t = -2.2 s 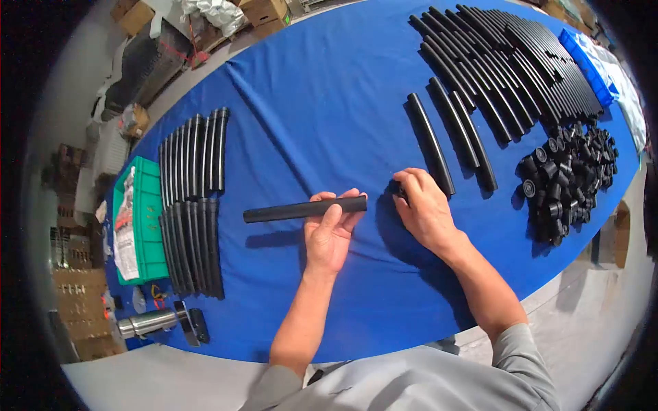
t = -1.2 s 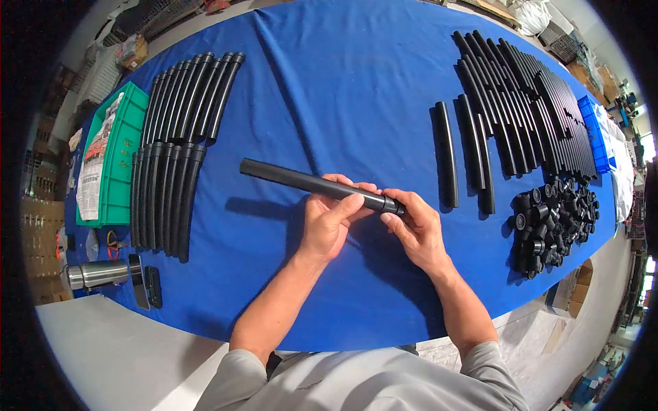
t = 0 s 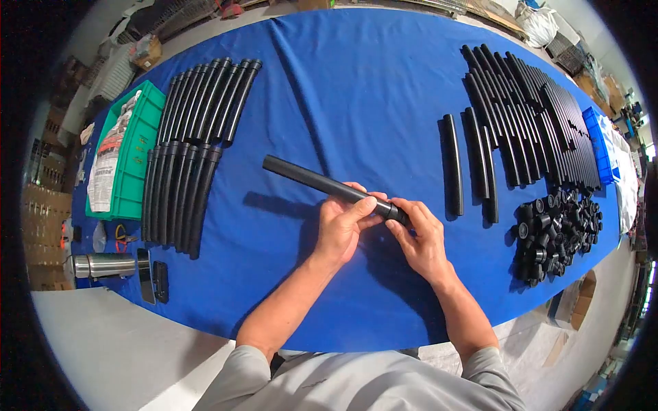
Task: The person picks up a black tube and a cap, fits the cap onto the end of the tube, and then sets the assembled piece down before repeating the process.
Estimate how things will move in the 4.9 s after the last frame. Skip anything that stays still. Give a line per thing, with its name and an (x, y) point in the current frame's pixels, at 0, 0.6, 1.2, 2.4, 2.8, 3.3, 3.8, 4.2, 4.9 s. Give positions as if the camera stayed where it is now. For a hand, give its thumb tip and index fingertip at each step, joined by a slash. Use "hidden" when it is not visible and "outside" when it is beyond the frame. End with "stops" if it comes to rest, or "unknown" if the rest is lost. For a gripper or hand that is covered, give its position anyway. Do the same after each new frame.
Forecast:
black plastic tube: (329, 185) (330, 185) (343, 189) (339, 189) (343, 189) (345, 192) (348, 189) (351, 193) (351, 193)
black plastic end cap: (398, 214) (402, 217) (407, 222) (403, 224) (404, 231) (407, 225) (402, 221) (410, 226) (408, 224)
left hand: (371, 199)/(365, 191) (371, 199)/(367, 191) (354, 190)/(348, 179) (353, 187)/(346, 185) (357, 192)/(351, 183) (359, 191)/(351, 186) (356, 190)/(350, 178) stops
right hand: (390, 223)/(396, 201) (386, 233)/(402, 189) (391, 226)/(398, 211) (386, 226)/(395, 209) (392, 223)/(393, 220) (389, 231)/(394, 218) (387, 230)/(396, 207) (390, 226)/(396, 204) (390, 228)/(397, 210)

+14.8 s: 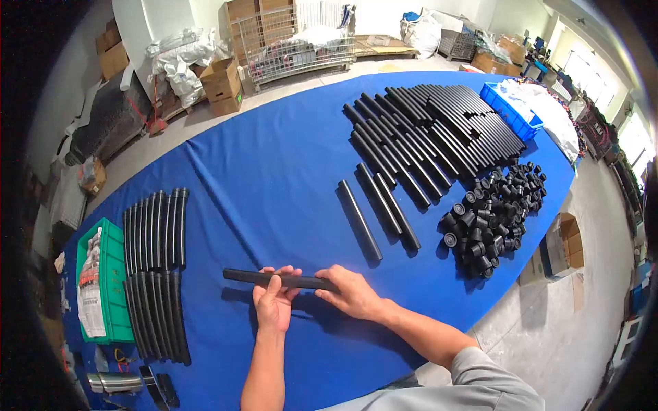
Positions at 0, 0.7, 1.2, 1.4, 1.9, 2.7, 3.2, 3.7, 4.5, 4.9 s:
right hand: (319, 296)/(318, 273) (318, 294)/(318, 276) (316, 297)/(320, 279) (317, 295)/(321, 281) (316, 297)/(321, 280) (319, 298)/(321, 282) (318, 298)/(320, 282) (318, 297)/(320, 281) (318, 293)/(319, 280) (319, 292)/(322, 286)

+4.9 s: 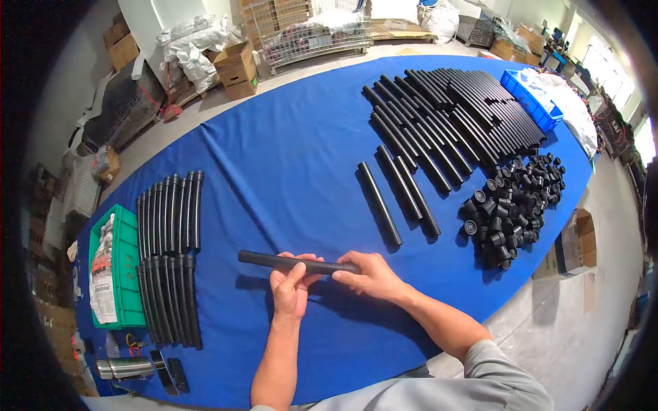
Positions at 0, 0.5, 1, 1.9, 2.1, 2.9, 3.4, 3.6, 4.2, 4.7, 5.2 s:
black plastic tube: (295, 264) (293, 265) (292, 264) (268, 279) (214, 295) (200, 298) (202, 297) (202, 295) (203, 302) stops
black plastic end cap: (353, 270) (349, 272) (350, 269) (301, 245) (227, 251) (198, 254) stops
black plastic tube: (381, 203) (381, 203) (381, 203) (381, 203) (381, 203) (381, 203) (381, 203) (381, 203) (381, 203) (387, 201) (315, 241)
left hand: (300, 262)/(295, 254) (298, 262)/(292, 256) (297, 260)/(292, 258) (271, 293)/(262, 281) (220, 300)/(210, 293) (205, 298)/(194, 295) (206, 298)/(194, 294) (209, 299)/(194, 292) (320, 247)/(317, 240) (332, 253)/(330, 246) (325, 249)/(320, 233)
right hand: (336, 277)/(339, 271) (335, 278)/(337, 261) (335, 281)/(335, 263) (339, 276)/(339, 233) (339, 275)/(339, 236) (339, 275)/(338, 239) (338, 275)/(336, 245) (340, 273)/(337, 252) (376, 233)/(383, 219) (394, 231)/(396, 212) (357, 264)/(358, 245)

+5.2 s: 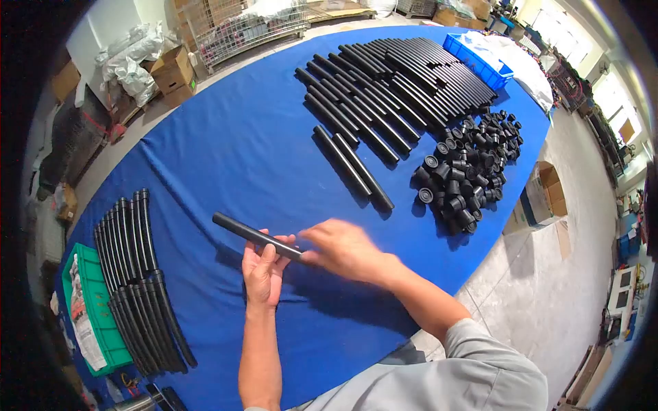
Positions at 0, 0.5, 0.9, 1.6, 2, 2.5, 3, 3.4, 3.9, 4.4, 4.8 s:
black plastic tube: (262, 238) (265, 236) (269, 233) (270, 227) (233, 252) (271, 332) (279, 346) (273, 347) (256, 328) (261, 334) (238, 327)
left hand: (272, 246)/(265, 230) (262, 243)/(259, 233) (262, 243)/(258, 232) (260, 243)/(258, 230) (224, 270)/(229, 250) (272, 360)/(273, 336) (269, 362)/(272, 340) (266, 363)/(275, 348) (241, 340)/(238, 319) (250, 343)/(255, 324) (224, 328)/(241, 304)
right hand: (309, 255)/(305, 235) (432, 197)/(426, 184) (423, 202)/(422, 182) (327, 227)/(312, 200) (272, 268)/(263, 258) (308, 319)/(280, 322) (306, 322)/(289, 332) (301, 318)/(288, 328) (309, 312)/(266, 305) (304, 316)/(268, 316) (288, 309)/(269, 308)

